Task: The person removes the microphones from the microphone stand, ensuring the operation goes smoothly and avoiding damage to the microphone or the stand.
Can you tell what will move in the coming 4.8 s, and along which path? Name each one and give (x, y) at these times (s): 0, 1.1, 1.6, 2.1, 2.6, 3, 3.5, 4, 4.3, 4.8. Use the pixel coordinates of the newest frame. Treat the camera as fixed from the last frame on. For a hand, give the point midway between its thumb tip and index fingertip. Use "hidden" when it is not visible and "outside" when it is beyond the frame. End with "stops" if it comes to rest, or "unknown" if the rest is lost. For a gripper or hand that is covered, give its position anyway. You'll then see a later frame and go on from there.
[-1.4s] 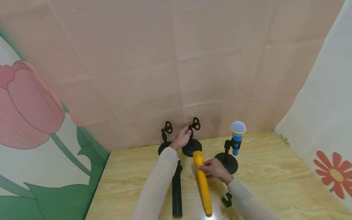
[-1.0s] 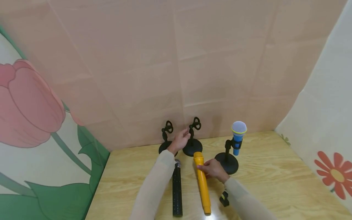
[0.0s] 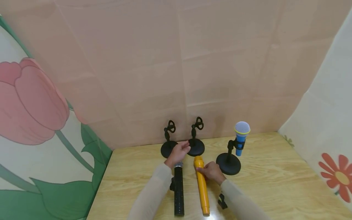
yellow microphone: (202, 185) (196, 203) stops
black microphone stand with U-shaped clip: (229, 156) (229, 156) (229, 156) (229, 156) (229, 156) (230, 157) (228, 160) (229, 163) stops
left hand: (196, 144) (201, 145) (213, 142) (228, 142) (237, 143) (237, 145) (237, 147) (238, 150) stops
right hand: (206, 172) (216, 162) (228, 153) (248, 146) (254, 141) (250, 139) (246, 140) stops

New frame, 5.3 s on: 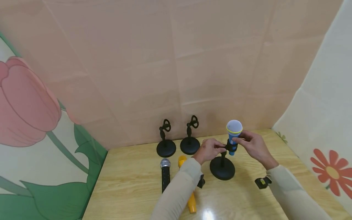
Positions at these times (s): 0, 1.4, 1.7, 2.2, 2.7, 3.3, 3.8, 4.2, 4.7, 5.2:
blue toy microphone: (234, 136) (235, 129) (235, 127) (237, 124) (240, 130) (236, 153) (233, 166) (228, 178) (224, 182) (221, 182)
black microphone stand with U-shaped clip: (223, 162) (222, 162) (222, 162) (223, 161) (221, 156) (218, 150) (216, 145) (215, 142) (214, 140) (214, 139)
left hand: (233, 149) (233, 149) (233, 148) (234, 147) (232, 143) (228, 137) (225, 133) (224, 131) (223, 128) (222, 128)
right hand: (240, 136) (242, 129) (242, 127) (244, 123) (247, 129) (243, 148) (238, 160) (232, 171) (228, 176) (225, 176)

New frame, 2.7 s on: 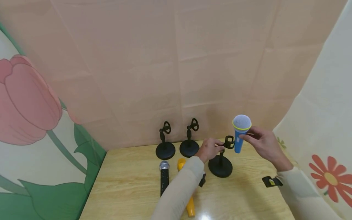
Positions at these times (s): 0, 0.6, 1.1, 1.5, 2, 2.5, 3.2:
blue toy microphone: (240, 133) (235, 156) (232, 169) (227, 182) (223, 185) (220, 186) (217, 184)
black microphone stand with U-shaped clip: (221, 159) (218, 153) (216, 148) (214, 145) (214, 143) stops
left hand: (232, 146) (227, 141) (225, 136) (224, 134) (223, 131) (222, 131) (215, 138)
right hand: (247, 133) (243, 152) (238, 163) (232, 174) (227, 179) (224, 180) (221, 178)

